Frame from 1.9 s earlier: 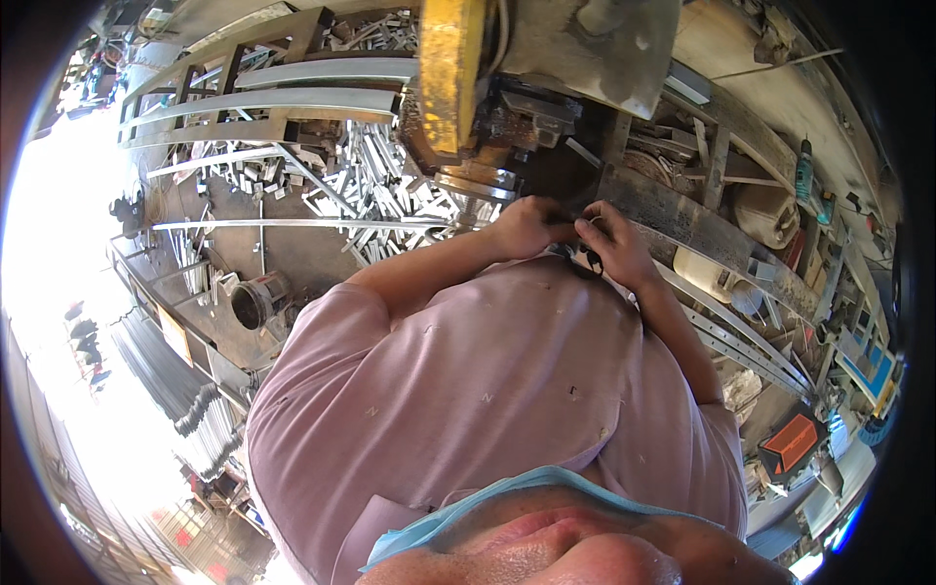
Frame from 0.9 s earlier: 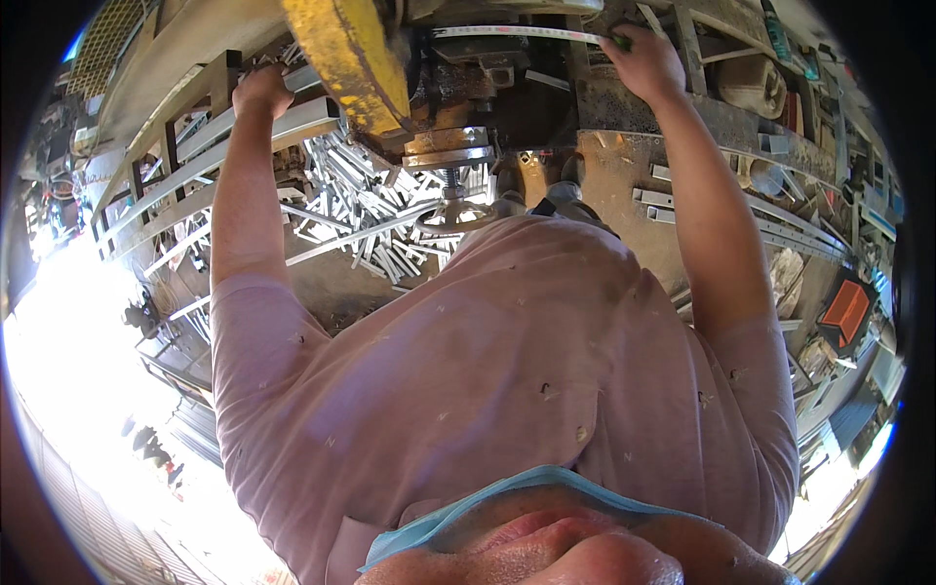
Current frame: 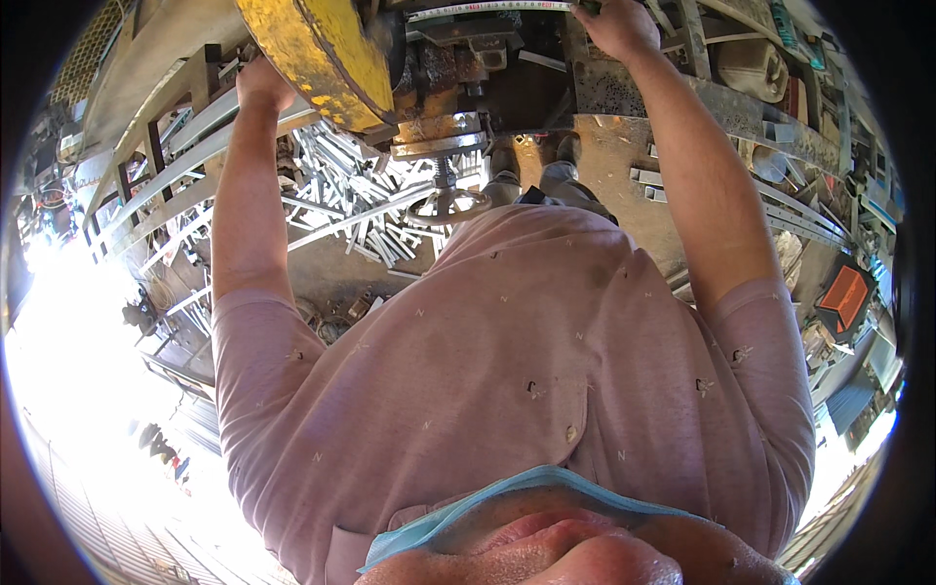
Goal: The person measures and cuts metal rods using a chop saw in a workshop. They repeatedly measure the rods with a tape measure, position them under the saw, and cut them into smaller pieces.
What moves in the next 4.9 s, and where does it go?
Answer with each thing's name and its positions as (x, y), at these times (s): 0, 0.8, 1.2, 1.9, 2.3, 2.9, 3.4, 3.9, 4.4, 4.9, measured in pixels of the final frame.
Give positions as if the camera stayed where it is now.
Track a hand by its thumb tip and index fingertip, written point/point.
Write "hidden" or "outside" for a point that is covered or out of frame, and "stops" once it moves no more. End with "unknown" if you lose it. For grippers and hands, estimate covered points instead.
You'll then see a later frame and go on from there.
green tape measure: (589, 7) (589, 9) (622, 31) (670, 71) (694, 94) outside (675, 27) (702, 130) (689, 122) (699, 111)
short square metal tube: hidden hidden hidden hidden hidden outside outside (633, 138) (603, 170) (612, 156)
left hand: (303, 66)/(291, 43) (314, 67)/(301, 43) (313, 64)/(299, 43) (310, 64)/(295, 50) (306, 63)/(292, 54) (345, 202)/(339, 203) (537, 180)/(522, 141) (584, 152)/(578, 102) (540, 167)/(535, 113) (522, 172)/(496, 111)
right hand: (571, 5)/(591, 13) (571, 3)/(600, 10) (572, 4)/(599, 4) (577, 2)/outside (672, 91)/(678, 80) outside outside/(659, 5) (683, 127)/(677, 121) (663, 121)/(670, 106) (668, 114)/(677, 98)

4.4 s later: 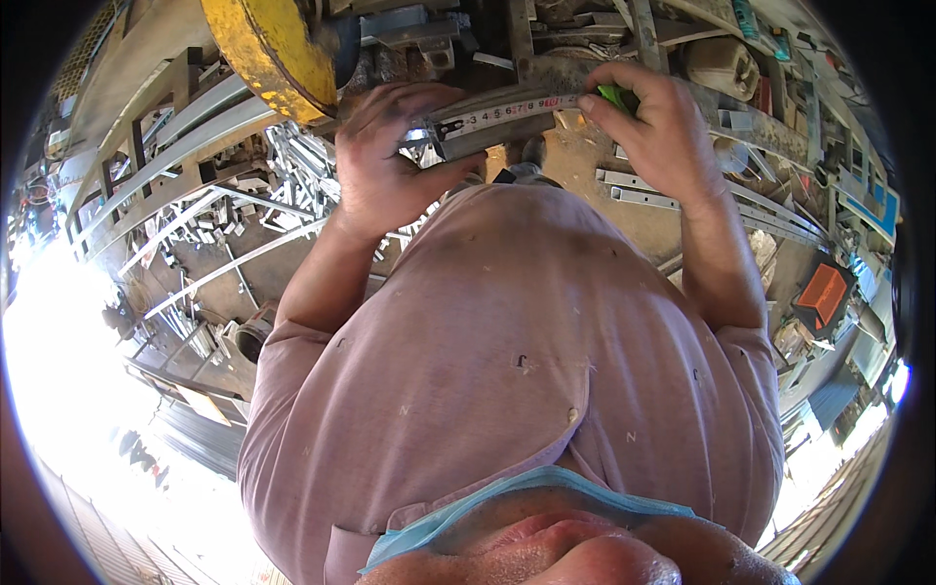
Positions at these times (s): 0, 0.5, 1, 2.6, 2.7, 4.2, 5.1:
green tape measure: (616, 99) (630, 80) (727, 64) (754, 69) (749, 65) outside outside
short square metal tube: (490, 132) (454, 118) (440, 109) (431, 109) (431, 108) (479, 136) (496, 116)
left hand: (468, 150)/(456, 99) (445, 152)/(415, 97) (436, 154)/(384, 83) (421, 159)/(360, 92) (420, 158)/(360, 90) (469, 163)/(452, 116) (471, 152)/(429, 98)
right hand: (587, 100)/(597, 87) (580, 88)/(593, 74) (610, 73)/(631, 68) (614, 64)/(636, 67) (612, 64)/(634, 65) outside (541, 108)/(511, 117)

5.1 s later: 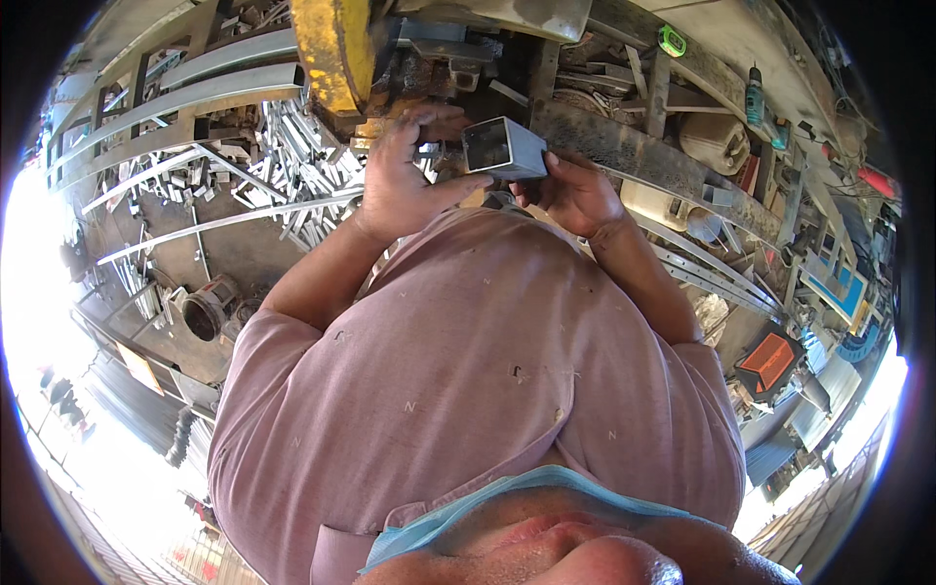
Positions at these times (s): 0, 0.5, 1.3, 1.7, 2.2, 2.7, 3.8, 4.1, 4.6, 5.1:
short square metal tube: (506, 149) (485, 57) (443, 34) (437, 31) (439, 37) (438, 32) stops
long square metal tube: (231, 56) (231, 56) (231, 56) (231, 56) (227, 56) (210, 61) (215, 59) (215, 60) (226, 55) (226, 55)
left hand: (479, 179)/(455, 118) (431, 201)/(414, 172) (391, 197)/(379, 183) (367, 180)/(366, 168) (284, 65)/(272, 51) (293, 42)/(293, 15) (298, 48)/(296, 23) (300, 48)/(295, 27) (328, 137)/(322, 139) (407, 207)/(403, 195)
right hand: (550, 152)/(519, 153) (530, 66)/(525, 72) (473, 21)/(489, 8) (469, 23)/(476, 15) (468, 56)/(458, 46) (463, 60)/(453, 46) (460, 64)/(463, 35) (467, 65)/(468, 39) stops

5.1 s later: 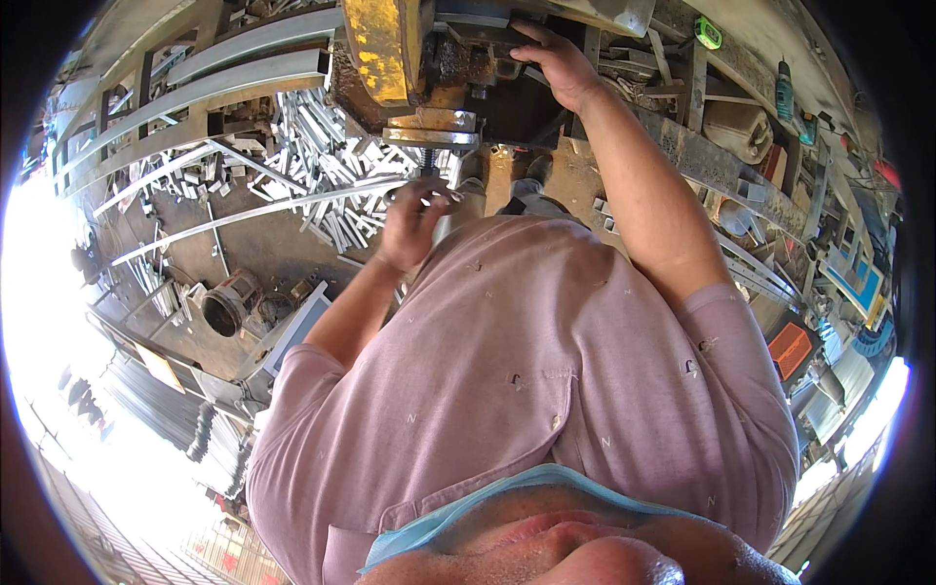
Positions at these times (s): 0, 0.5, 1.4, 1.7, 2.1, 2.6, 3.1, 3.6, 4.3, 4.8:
short square metal tube: (475, 15) (473, 16) (629, 28) (652, 2) stops
left hand: (445, 201)/(440, 188) (450, 199)/(440, 192) (461, 205)/(434, 211) (458, 205)/(433, 210) (460, 200)/(440, 205) (458, 197)/(452, 199) (460, 194)/(452, 196) (465, 194)/(446, 198) (451, 194)/(437, 196) (458, 194)/(438, 194)
right hand: (512, 52)/(508, 26) (502, 46)/(500, 24) (636, 38)/(634, 37) (651, 14)/(648, 17) (683, 108)/(693, 106) (649, 155)/(690, 139) unknown

